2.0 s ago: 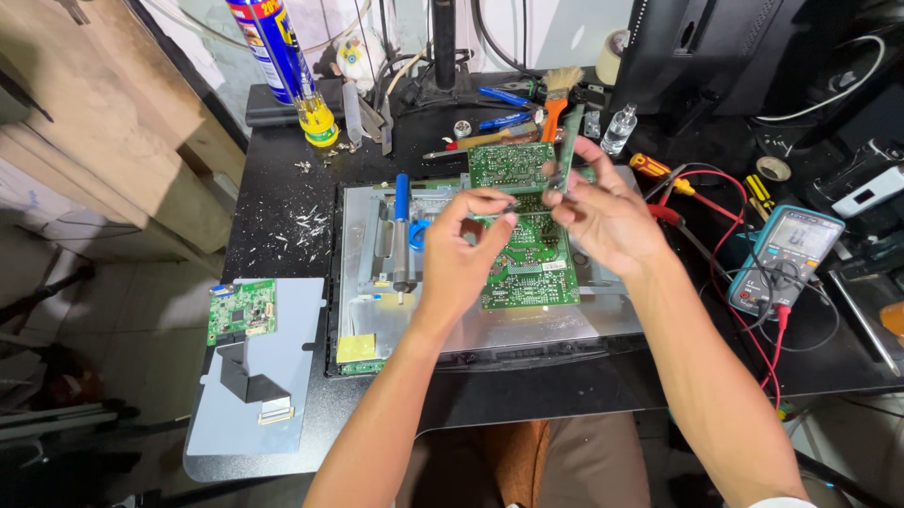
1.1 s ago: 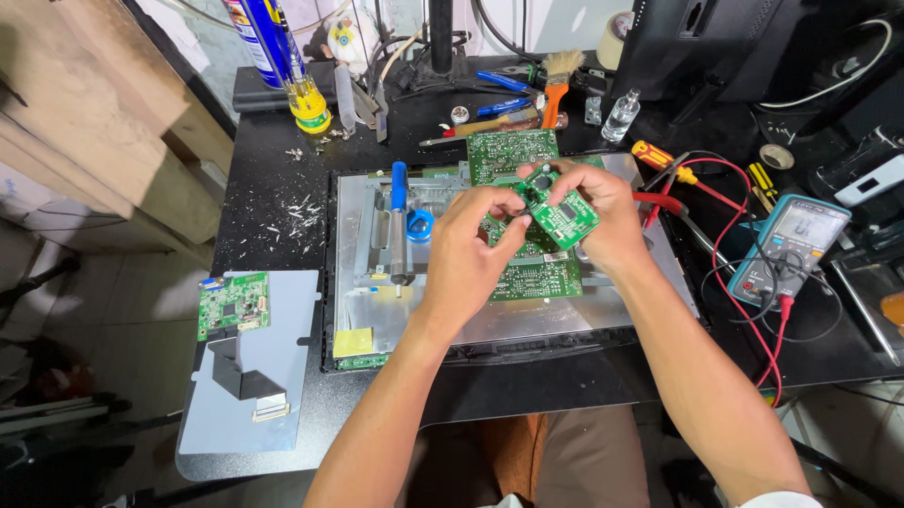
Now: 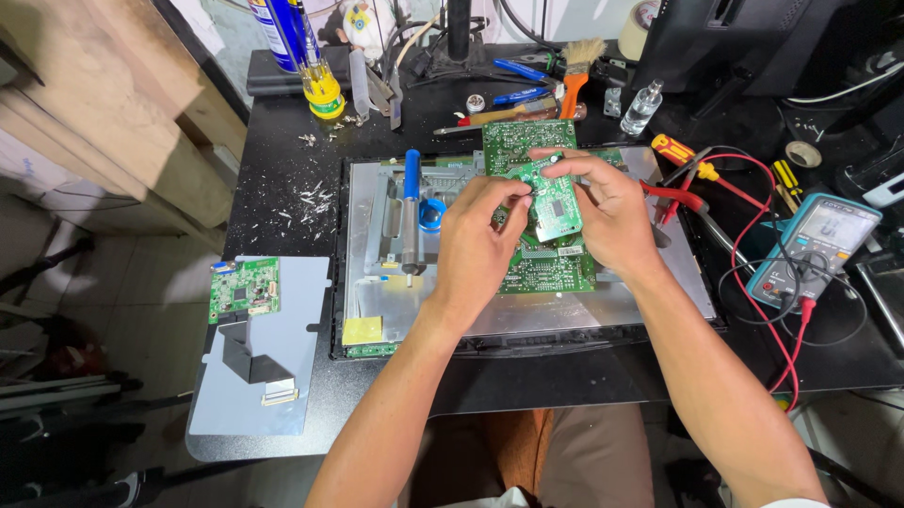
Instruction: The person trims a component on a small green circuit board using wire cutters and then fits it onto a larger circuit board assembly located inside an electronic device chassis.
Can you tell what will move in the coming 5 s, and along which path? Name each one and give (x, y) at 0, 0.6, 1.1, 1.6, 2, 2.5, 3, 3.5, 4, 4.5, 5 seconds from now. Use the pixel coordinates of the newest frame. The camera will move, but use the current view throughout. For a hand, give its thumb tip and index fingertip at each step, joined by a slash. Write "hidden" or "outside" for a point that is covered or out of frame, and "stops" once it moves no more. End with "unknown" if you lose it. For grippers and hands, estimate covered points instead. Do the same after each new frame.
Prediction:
small green circuit board: (551, 200) (547, 201) (541, 199) (540, 198) (537, 194) (543, 196) (561, 206) (567, 201) (651, 163) (592, 165) (547, 191)
left hand: (527, 201)/(524, 185) (526, 205)/(523, 188) (517, 201)/(516, 189) (517, 204)/(518, 187) (515, 205)/(516, 186) (519, 194)/(512, 179) (524, 192)/(525, 174) (520, 193)/(524, 160) (522, 190)/(520, 183) (524, 195)/(527, 179) (524, 198)/(520, 176)
right hand: (563, 186)/(545, 172) (566, 187)/(538, 175) (569, 191)/(542, 178) (563, 195)/(538, 177) (545, 196)/(562, 161) (549, 189)/(554, 171) (545, 192)/(546, 168) (541, 195)/(547, 174) (658, 149)/(689, 114) (602, 158)/(613, 125) (557, 189)/(560, 148)

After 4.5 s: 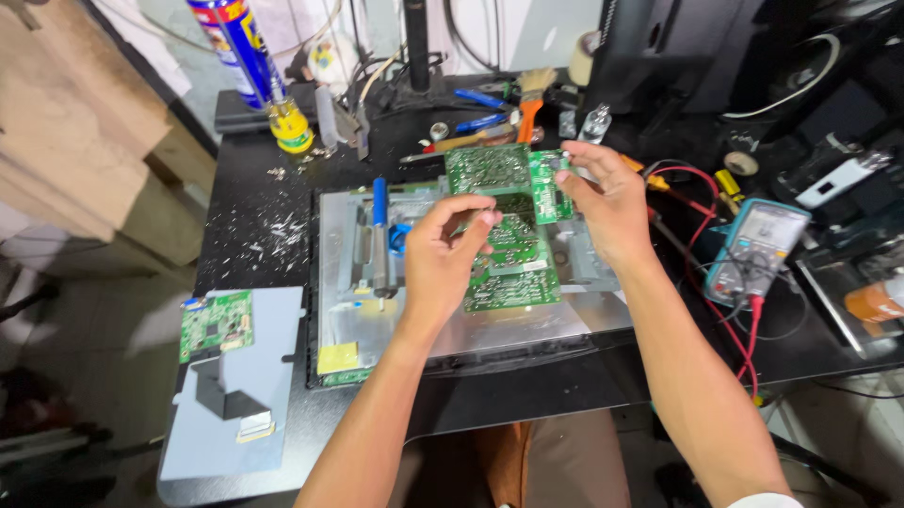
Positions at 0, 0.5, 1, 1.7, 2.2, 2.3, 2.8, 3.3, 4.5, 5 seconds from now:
small green circuit board: (551, 186) (512, 213) (506, 217) (502, 218) (502, 219) (503, 219) (502, 219) (503, 217) (597, 165) (516, 189)
tiny black electronic component: (494, 209) (486, 214) hidden hidden hidden hidden hidden hidden (480, 212) (461, 200)
left hand: (487, 218)/(489, 203) (488, 221)/(483, 200) (487, 223)/(490, 208) (487, 227)/(485, 211) (487, 229)/(488, 213) (488, 229)/(490, 214) (488, 224)/(487, 213) (489, 221)/(486, 209) (476, 219)/(478, 209) (459, 207)/(457, 193)
right hand: (559, 179)/(566, 149) (519, 210)/(518, 172) (513, 215)/(513, 177) (508, 218)/(507, 180) (508, 218)/(505, 180) (507, 218)/(505, 179) (508, 218)/(506, 179) (509, 216)/(509, 178) (602, 163)/(615, 130) (538, 206)/(530, 200)

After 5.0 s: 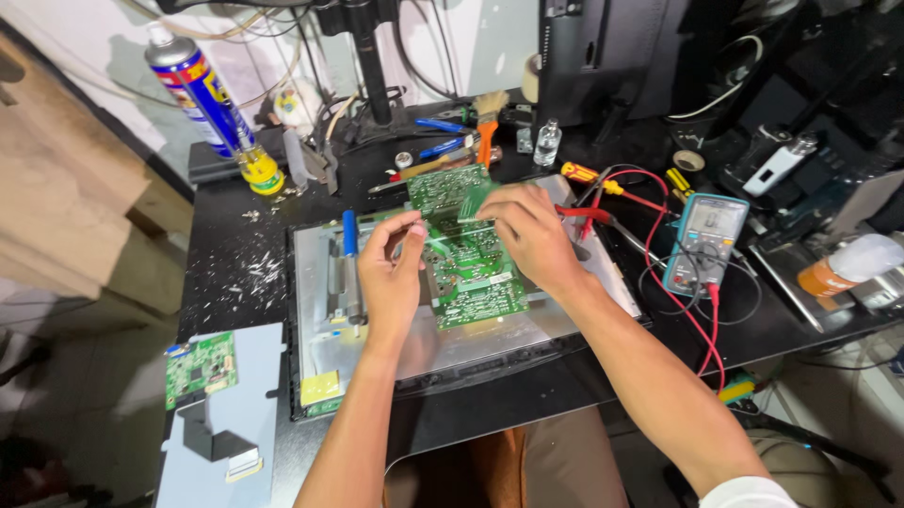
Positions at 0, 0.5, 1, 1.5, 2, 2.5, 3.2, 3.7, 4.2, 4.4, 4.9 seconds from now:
red-handled cutting pliers: (573, 212) (575, 210) (576, 208) (554, 182) (474, 237) (473, 249) (474, 253) (476, 253) (468, 244) stops
tiny black electronic component: (422, 222) (426, 226) (435, 227) (438, 226) (435, 226) (440, 232) (442, 234) (444, 234) (438, 233) (436, 231) (433, 227)
left hand: (420, 228)/(418, 216) (420, 229)/(419, 220) (429, 232)/(427, 225) (431, 233)/(431, 220) (429, 234)/(427, 223) (438, 240)/(434, 228) (440, 244)/(435, 236) (443, 244)/(439, 239) (438, 240)/(435, 238) (435, 239)/(431, 238) (430, 235)/(427, 223)
right hand: (494, 220)/(485, 215) (534, 199)/(522, 187) (572, 220)/(568, 206) (553, 170)/(530, 164) (476, 259)/(462, 222) (481, 255)/(478, 278) (480, 257)/(473, 284) (479, 256)/(480, 281) (477, 257)/(477, 275) (470, 263)/(474, 277) (462, 256)/(456, 218)

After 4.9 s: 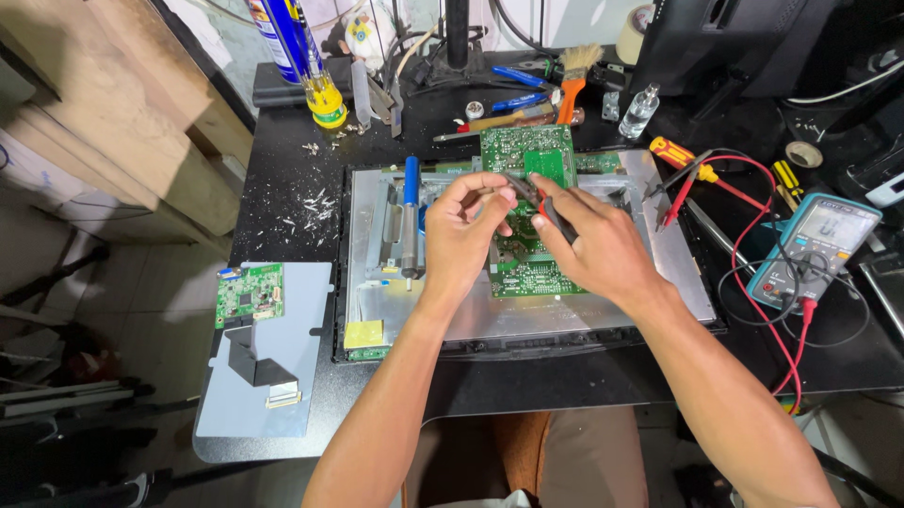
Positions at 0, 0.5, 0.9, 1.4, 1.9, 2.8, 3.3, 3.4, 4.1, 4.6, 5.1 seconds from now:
tiny black electronic component: (511, 186) (521, 189) (522, 195) (524, 196) (523, 193) (525, 197) (525, 193) (527, 192) (529, 194) (527, 191) (522, 192)
left hand: (507, 195)/(505, 182) (516, 197)/(514, 186) (519, 202)/(516, 190) (523, 204)/(516, 196) (521, 203)/(515, 191) (523, 205)/(515, 196) (523, 206)/(518, 194) (523, 206)/(521, 187) (522, 205)/(525, 189) (518, 203)/(523, 188) (517, 203)/(514, 185)
right hand: (539, 224)/(539, 180) (550, 223)/(547, 178) (549, 227)/(549, 173) (552, 221)/(554, 178) (548, 229)/(551, 183) (546, 226)/(544, 209) (547, 221)/(544, 210) (554, 218)/(542, 206) (559, 213)/(554, 239) (555, 215)/(537, 205) (546, 222)/(542, 194)

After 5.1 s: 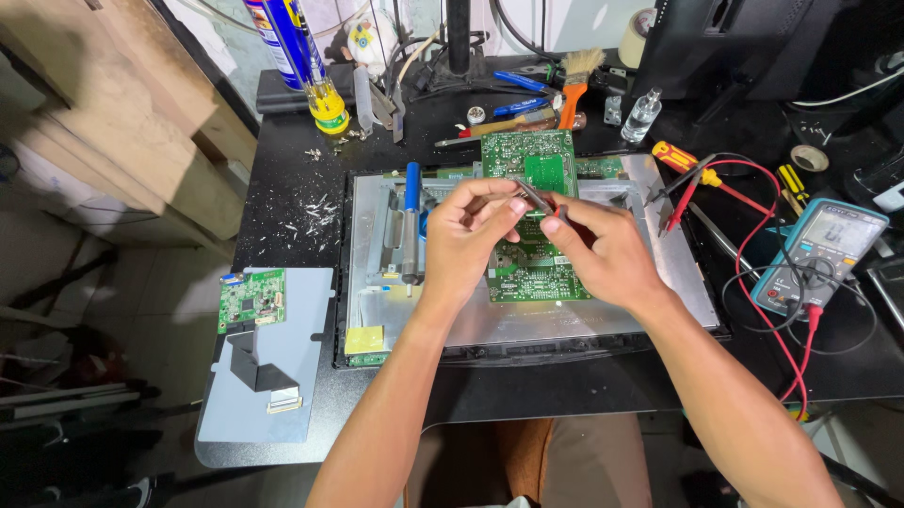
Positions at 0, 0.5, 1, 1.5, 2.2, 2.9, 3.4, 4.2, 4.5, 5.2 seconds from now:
small green circuit board: (545, 178) (545, 178) (545, 178) (545, 178) (545, 178) (545, 178) (545, 178) (545, 178) (545, 178) (564, 178)
red-handled cutting pliers: (552, 212) (551, 215) (548, 223) (550, 226) (629, 159) (669, 184) (648, 159) (642, 166) (658, 179) (678, 194)
tiny black electronic component: (521, 195) (521, 197) (518, 199) (519, 196) (512, 190) (523, 200) (523, 191) (521, 192) (514, 191) (501, 189)
left hand: (516, 206)/(513, 188) (515, 205)/(516, 185) (512, 207)/(512, 191) (512, 204)/(512, 187) (511, 202)/(504, 188) (515, 209)/(514, 187) (513, 205)/(512, 182) (515, 206)/(511, 187) (506, 202)/(506, 187) (499, 199)/(498, 180)
right hand: (546, 225)/(542, 196) (549, 229)/(539, 208) (560, 222)/(527, 233) (559, 220)/(528, 233) (613, 170)/(628, 141) (654, 193)/(672, 167) (630, 170)/(638, 134) (629, 177)/(636, 142) (643, 193)/(663, 163) (534, 238)/(535, 189)

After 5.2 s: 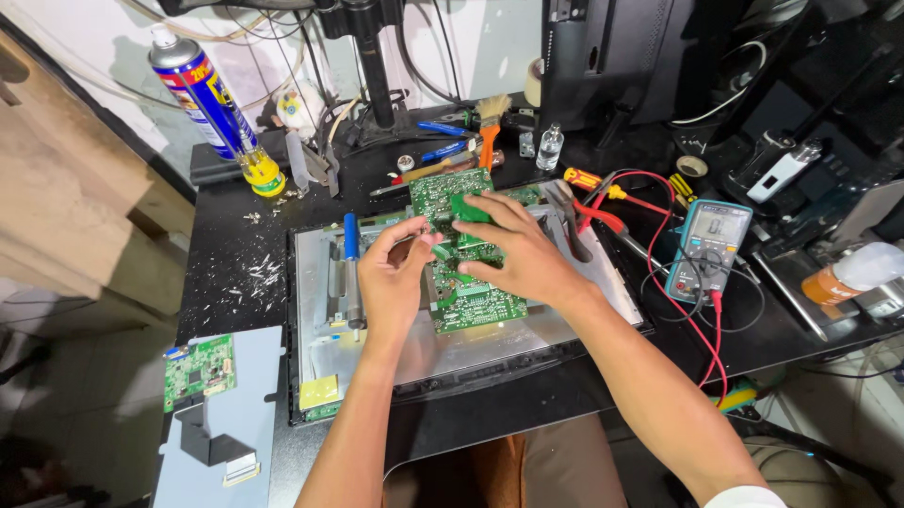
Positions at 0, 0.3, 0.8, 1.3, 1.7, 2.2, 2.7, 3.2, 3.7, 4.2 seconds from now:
small green circuit board: (472, 214) (455, 230) (471, 225) (472, 259) (493, 271) (490, 277) stops
tiny black electronic component: (429, 230) (429, 233) (453, 236) hidden hidden hidden hidden hidden (471, 250) (474, 253)
left hand: (428, 239)/(426, 223) (427, 239)/(425, 223) (453, 246)/(446, 228) (451, 253)/(455, 239) (472, 270)/(477, 257) (470, 271)/(472, 262) (475, 274)/(477, 261) (475, 274)/(480, 262) (466, 258)/(467, 243) (471, 261)/(471, 249)
right hand: (464, 270)/(458, 226) (471, 241)/(467, 212) (502, 200)/(479, 208) (487, 219)/(481, 218) (488, 215)/(490, 237) (481, 224)/(489, 241) (481, 225)/(489, 239) (481, 223)/(487, 236) (489, 219)/(492, 231) (486, 226)/(490, 230)

